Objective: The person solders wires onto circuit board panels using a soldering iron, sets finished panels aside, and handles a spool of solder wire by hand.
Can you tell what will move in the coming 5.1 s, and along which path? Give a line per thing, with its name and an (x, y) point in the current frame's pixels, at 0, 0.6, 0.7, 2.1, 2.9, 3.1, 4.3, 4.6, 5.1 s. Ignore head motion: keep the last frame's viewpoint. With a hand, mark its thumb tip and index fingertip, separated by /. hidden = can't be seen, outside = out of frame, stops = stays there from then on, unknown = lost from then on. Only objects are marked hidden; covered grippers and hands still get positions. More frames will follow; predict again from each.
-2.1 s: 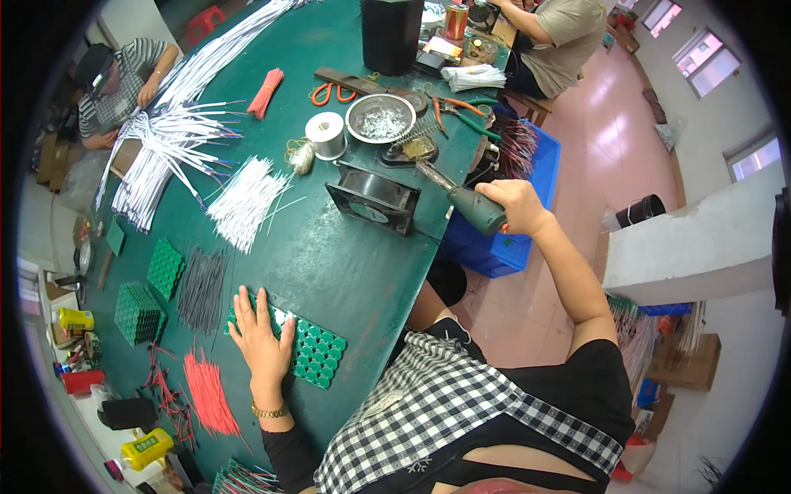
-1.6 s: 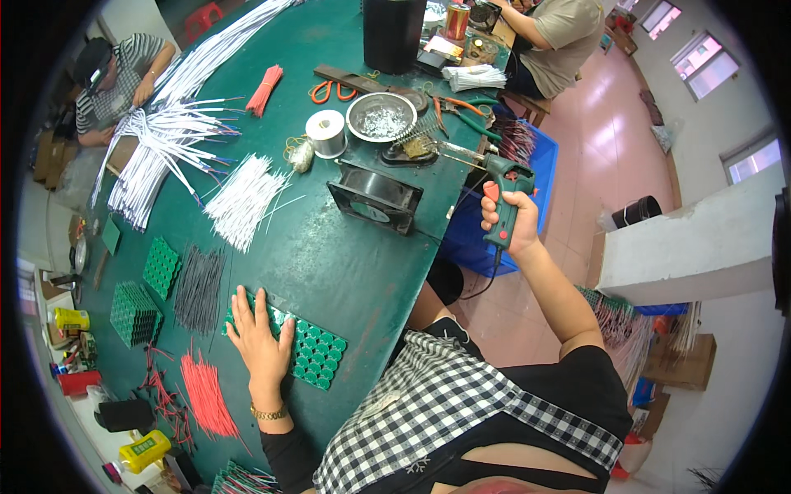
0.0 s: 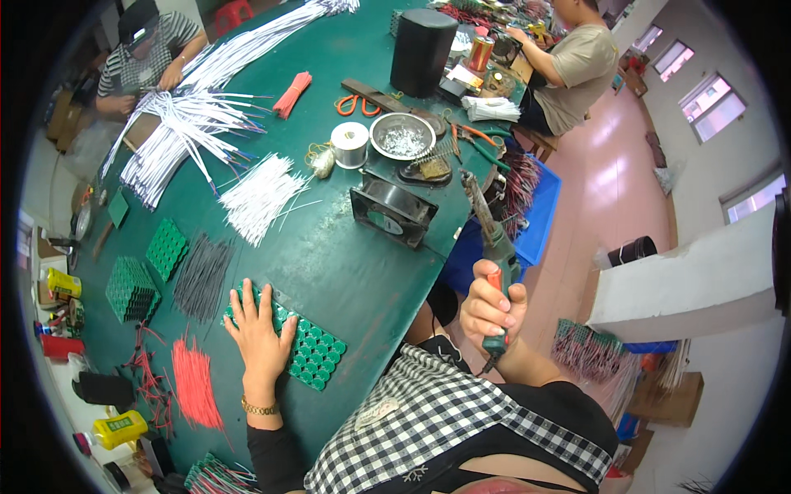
green soldering gun: (497, 249) (461, 249) (427, 247) hidden (388, 257) (379, 257) (315, 317) stops
small bunch of red wires: hidden hidden hidden (127, 325) (175, 371) (183, 375) (230, 367) stops
left hand: (291, 319)/(265, 288) (270, 305)/(248, 283) (273, 300)/(252, 281) (129, 332)/(130, 331) (221, 382)/(214, 375) (216, 369)/(209, 368) (236, 348)/(232, 345) stops
right hand: (520, 287)/(496, 269) (465, 288)/(439, 267) (442, 292)/(416, 265) unknown

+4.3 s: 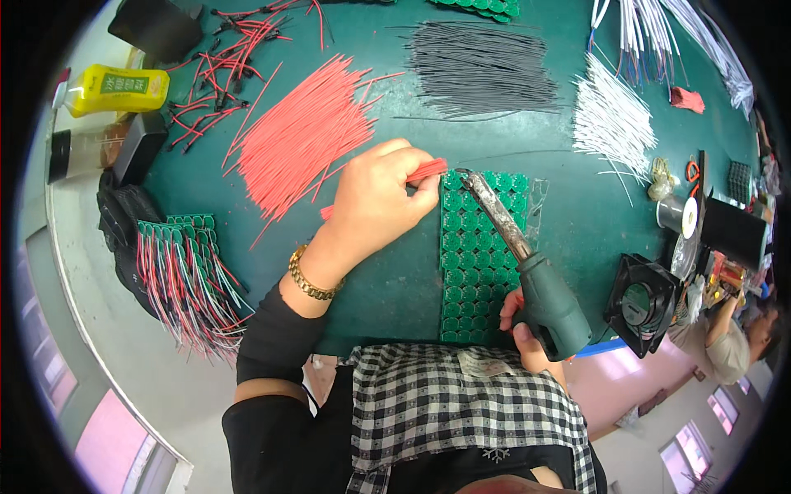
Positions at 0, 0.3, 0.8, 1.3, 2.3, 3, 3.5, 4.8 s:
green soldering gun: (539, 279) (539, 277) (539, 276) (574, 278) (531, 288) (522, 287) (552, 298) (519, 301)
small bunch of red wires: (393, 183) (392, 185) (392, 185) (395, 179) (396, 191) (392, 194) (394, 193) (397, 203)
left hand: (431, 179)/(431, 170) (432, 177)/(431, 167) (433, 177)/(434, 164) (433, 172)/(432, 159) (426, 190)/(417, 184) (427, 190)/(419, 184) (428, 190)/(420, 183) (431, 208)/(427, 199)
right hand: (512, 321)/(509, 308) (508, 323)/(506, 309) (508, 324)/(506, 310) (535, 330)/(547, 276) (501, 339)/(501, 309) (490, 335)/(490, 323) (510, 348)/(522, 296) (488, 347)/(488, 336)

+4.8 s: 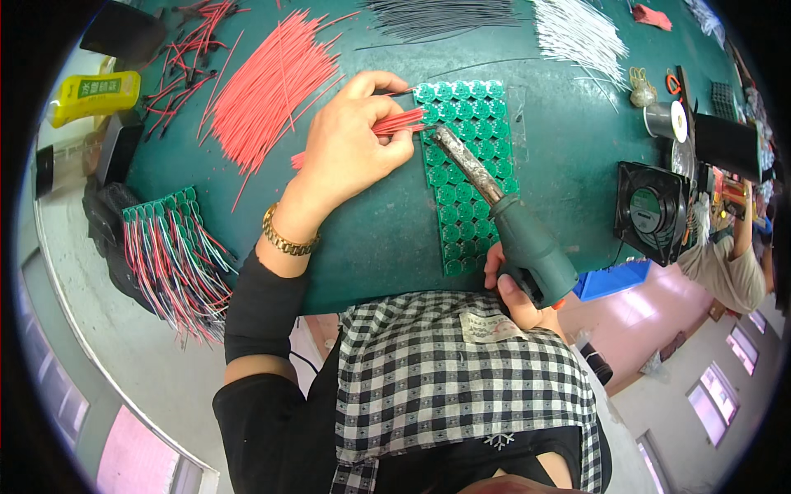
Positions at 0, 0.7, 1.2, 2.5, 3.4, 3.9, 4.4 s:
green soldering gun: (517, 222) (550, 233) (530, 240) (538, 235) (518, 244) (559, 256) (570, 274)
small bunch of red wires: (365, 133) (362, 131) (366, 164) (372, 155) (380, 161) (378, 157) (374, 157)
left hand: (401, 132)/(396, 124) (401, 128)/(396, 119) (403, 151)/(396, 146) (411, 147)/(401, 143) (418, 162)/(414, 149) (420, 159)/(414, 147) (412, 147)/(405, 137)
right hand: (492, 279)/(490, 267) (513, 290)/(519, 238) (503, 293)/(499, 267) (509, 291)/(510, 251) (495, 296)/(492, 275) (521, 304)/(531, 251) (528, 307)/(539, 263)

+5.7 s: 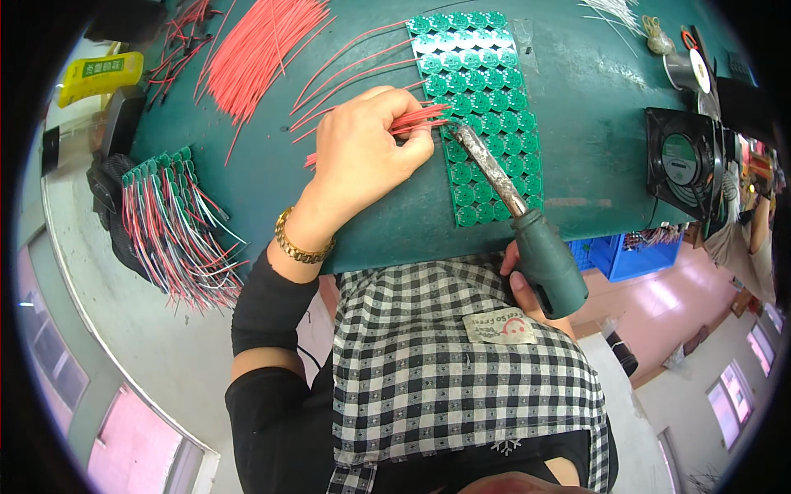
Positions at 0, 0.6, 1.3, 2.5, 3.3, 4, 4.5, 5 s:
green soldering gun: (538, 237) (557, 245) (541, 256) (565, 277) (535, 266) (562, 276) (561, 296) (536, 283)
small bunch of red wires: (383, 130) (381, 131) (393, 144) (386, 149) (395, 173) (393, 173) (397, 190) (398, 191)
left hand: (421, 129)/(412, 125) (421, 129)/(410, 126) (423, 150)/(422, 142) (403, 140)/(419, 115) (426, 168)/(422, 163) (424, 168)/(419, 163) (420, 191)/(419, 183) (418, 196)/(419, 193)
right hand: (508, 275)/(507, 264) (522, 280)/(520, 263) (522, 295)/(512, 270) (548, 320)/(535, 275) (507, 309)/(504, 275) (527, 322)/(518, 267) (532, 326)/(519, 298) (504, 320)/(513, 285)

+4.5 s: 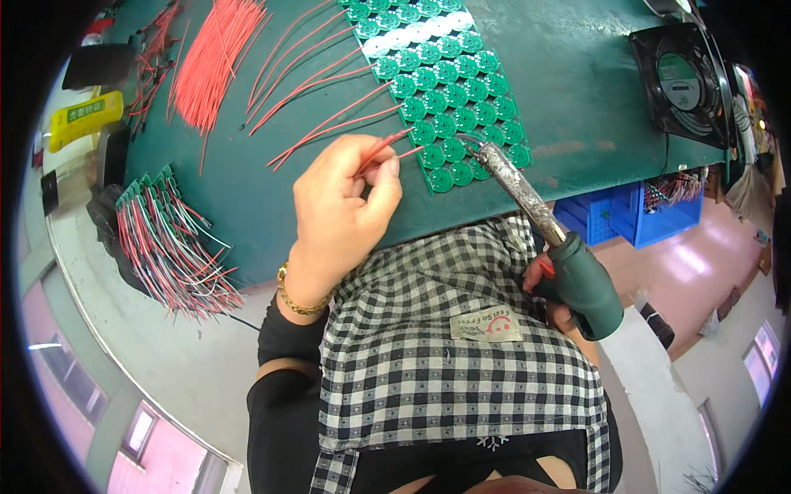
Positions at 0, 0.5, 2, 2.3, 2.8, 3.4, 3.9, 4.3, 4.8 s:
green soldering gun: (575, 262) (549, 252) (563, 276) (557, 272) (582, 273) (576, 255) (557, 248) (562, 250) (588, 249)
small bunch of red wires: (362, 165) (366, 167) (384, 204) (385, 203) (384, 204) (363, 155) (385, 148) (388, 149) (393, 151)
left hand: (388, 163)/(385, 153) (389, 169)/(388, 165) (394, 195)/(396, 193) (392, 195)/(394, 194) (390, 197)/(392, 192) (393, 156)/(382, 150) (409, 160)/(402, 156) stops
right hand: (545, 299)/(529, 270) (518, 299)/(524, 258) (537, 303)/(534, 284) (524, 315)/(530, 276) (546, 336)/(550, 264) (554, 303)/(540, 261) (532, 298)/(516, 268) (533, 300)/(522, 267) (565, 314)/(543, 246)

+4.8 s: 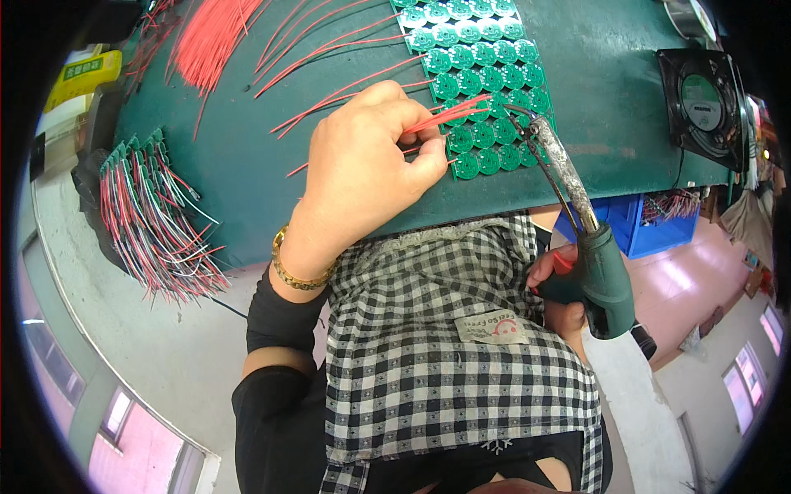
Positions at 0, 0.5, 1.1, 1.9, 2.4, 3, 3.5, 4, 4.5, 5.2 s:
green soldering gun: (599, 253) (601, 241) (613, 192) (630, 180) (655, 177) (655, 118) (581, 94) (575, 99) (556, 89) (571, 81)
small bunch of red wires: (410, 130) (397, 136) (227, 17) hidden hidden hidden hidden hidden hidden hidden
small bunch of black wires: hidden hidden hidden outside hidden (273, 6) (290, 29) (301, 31) (304, 28) (303, 24)
left hand: (424, 141)/(422, 136) (416, 145)/(408, 134) (258, 16)/(237, 6) outside outside outside (338, 8)/(331, 2) (350, 6)/(344, 2) stops
right hand: (575, 318)/(552, 246) (579, 306)/(556, 231) (602, 274)/(571, 187) (613, 231)/(588, 172) (641, 225)/(614, 167) (665, 202)/(603, 117) (592, 214)/(526, 123) (559, 201)/(526, 149) (542, 197)/(519, 157) (569, 192)/(530, 119)

